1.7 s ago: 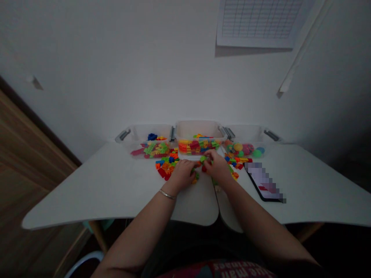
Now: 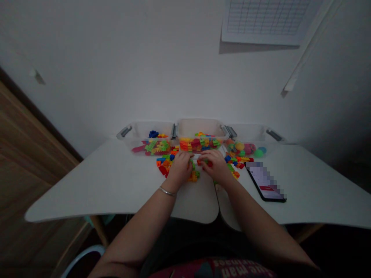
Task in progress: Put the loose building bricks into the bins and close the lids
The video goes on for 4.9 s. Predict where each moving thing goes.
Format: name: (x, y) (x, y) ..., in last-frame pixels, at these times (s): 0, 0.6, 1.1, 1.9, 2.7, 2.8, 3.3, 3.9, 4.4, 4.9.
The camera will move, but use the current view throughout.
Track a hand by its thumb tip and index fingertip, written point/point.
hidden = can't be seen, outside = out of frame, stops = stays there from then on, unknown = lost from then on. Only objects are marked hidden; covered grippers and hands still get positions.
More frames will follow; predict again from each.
light green brick: hidden (199, 167) (201, 166) (205, 160) (212, 133) (209, 136) hidden hidden hidden hidden
yellow studded brick: (194, 177) (194, 177) (197, 167) (200, 165) (198, 164) (197, 164) (197, 163) (197, 162) stops
left hand: (189, 162)/(194, 157) (192, 165)/(191, 161) (199, 173)/(198, 163) (202, 172)/(202, 161) (199, 171)/(200, 159) (199, 170)/(199, 157) (198, 170)/(198, 157) (197, 168)/(199, 158) stops
right hand: (202, 162)/(199, 160) (201, 173)/(197, 169) (204, 168)/(200, 162) (205, 161)/(203, 158) (214, 132)/(210, 131) (211, 133)/(208, 135) (214, 133)/(208, 135) (198, 162)/(199, 158) (197, 167)/(199, 162) (198, 166)/(201, 160)

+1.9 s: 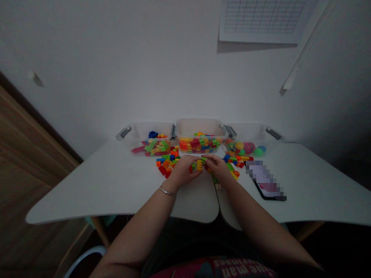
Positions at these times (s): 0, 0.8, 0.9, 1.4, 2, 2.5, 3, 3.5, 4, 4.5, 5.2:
light green brick: (204, 160) (211, 133) (208, 135) hidden hidden hidden hidden hidden hidden hidden hidden
yellow studded brick: (199, 164) (197, 164) (196, 164) (196, 163) (196, 161) (198, 161) (199, 161) (211, 144) (213, 134) hidden hidden
left hand: (201, 171)/(201, 161) (199, 170)/(200, 159) (198, 170)/(198, 157) (198, 169)/(198, 157) (196, 168)/(198, 158) (195, 168)/(198, 157) (196, 165)/(198, 158) (189, 161)/(190, 154) (186, 162)/(188, 158) (187, 163)/(189, 160) (187, 164)/(188, 162)
right hand: (205, 161)/(202, 157) (213, 131)/(209, 131) (210, 133)/(207, 134) (213, 133)/(207, 135) (197, 161)/(199, 158) (196, 166)/(198, 162) (197, 165)/(200, 160) (211, 149)/(210, 144) (216, 135)/(211, 132) (212, 135)/(211, 141) (212, 136)/(210, 134)

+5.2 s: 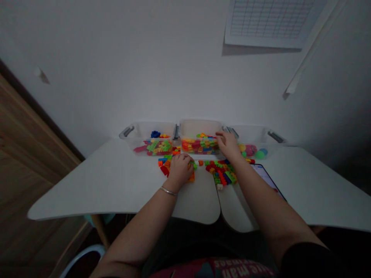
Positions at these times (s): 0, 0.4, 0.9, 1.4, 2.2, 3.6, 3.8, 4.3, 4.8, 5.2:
left hand: (191, 164)/(192, 162) (193, 166)/(195, 163) (195, 165)/(197, 163) (200, 170)/(202, 164) (202, 171)/(204, 164) (202, 169)/(202, 167) (202, 169)/(202, 168) (202, 171)/(202, 168) (202, 170)/(201, 169) (202, 169)/(202, 162)
right hand: (217, 137)/(215, 135) (220, 158)/(219, 159) (217, 172)/(216, 174) (207, 170)/(205, 169) (207, 169)/(205, 168) (248, 139)/(246, 139) (245, 141)/(244, 143) (241, 143)/(240, 142) (220, 152)/(218, 148) (204, 164)/(202, 162)

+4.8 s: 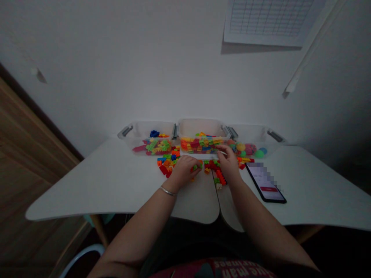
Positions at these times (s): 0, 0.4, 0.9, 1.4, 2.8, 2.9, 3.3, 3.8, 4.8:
green studded brick: (196, 167) (198, 166) (198, 165) (213, 139) hidden hidden hidden hidden hidden
lime green brick: hidden hidden hidden hidden (195, 166) (195, 166) (196, 165) (198, 166) (216, 137)
left hand: (200, 169)/(198, 168) (199, 169)/(200, 162) (200, 168)/(201, 163) (193, 165)/(193, 160) (191, 165)/(194, 162) (190, 164)/(193, 162) (191, 165)/(193, 165) stops
right hand: (218, 152)/(216, 147) (202, 163)/(200, 161) (201, 165)/(201, 164) (216, 140)/(213, 138) (202, 161)/(197, 158) (199, 166)/(195, 164) (198, 169)/(197, 169) (199, 169)/(200, 168) (219, 137)/(214, 136)

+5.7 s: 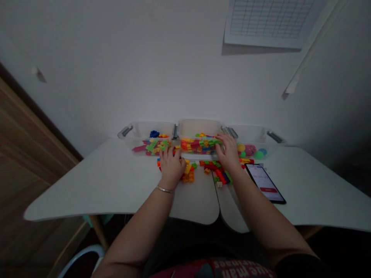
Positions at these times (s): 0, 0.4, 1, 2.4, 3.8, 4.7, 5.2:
small yellow brick: hidden hidden (206, 169) (216, 153) hidden hidden hidden
long yellow brick: (187, 168) (187, 168) (187, 168) (187, 168) (187, 168) (199, 166) (199, 163)
left hand: (183, 158)/(182, 150) (183, 161)/(179, 158) (190, 165)/(189, 161) (199, 173)/(200, 169) (197, 173)/(197, 169) (194, 169)/(195, 166) (194, 164)/(193, 163)
right hand: (217, 146)/(213, 139) (209, 165)/(209, 159) (210, 167)/(211, 162) (217, 155)/(215, 153) (215, 144)/(212, 139) (204, 170)/(201, 164) (205, 168)/(201, 161)

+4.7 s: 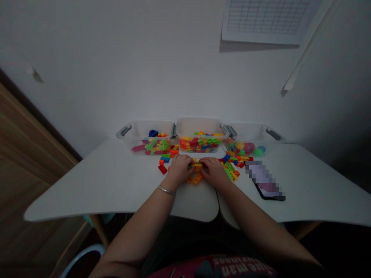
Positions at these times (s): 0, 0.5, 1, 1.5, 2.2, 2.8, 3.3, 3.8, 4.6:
long yellow brick: (197, 164) (197, 162) (195, 161) (211, 140) (206, 136) hidden hidden hidden hidden
orange brick: (197, 179) (197, 179) (197, 179) (197, 179) (197, 175) (197, 172) (198, 171) (195, 169) (194, 170)
left hand: (192, 167)/(193, 165) (192, 163)/(191, 162) (196, 162)/(194, 159) (200, 171)/(200, 156) (200, 180)/(203, 172) (197, 175)/(200, 171) (196, 173)/(197, 167) (196, 172)/(195, 166) (194, 172)/(193, 166)
right hand: (202, 168)/(199, 162) (203, 166)/(199, 159) (201, 161)/(198, 160) (214, 142)/(214, 139) (205, 137)/(206, 133) (203, 137)/(200, 136) (213, 144)/(209, 139) (201, 168)/(201, 166) (200, 170)/(201, 168)

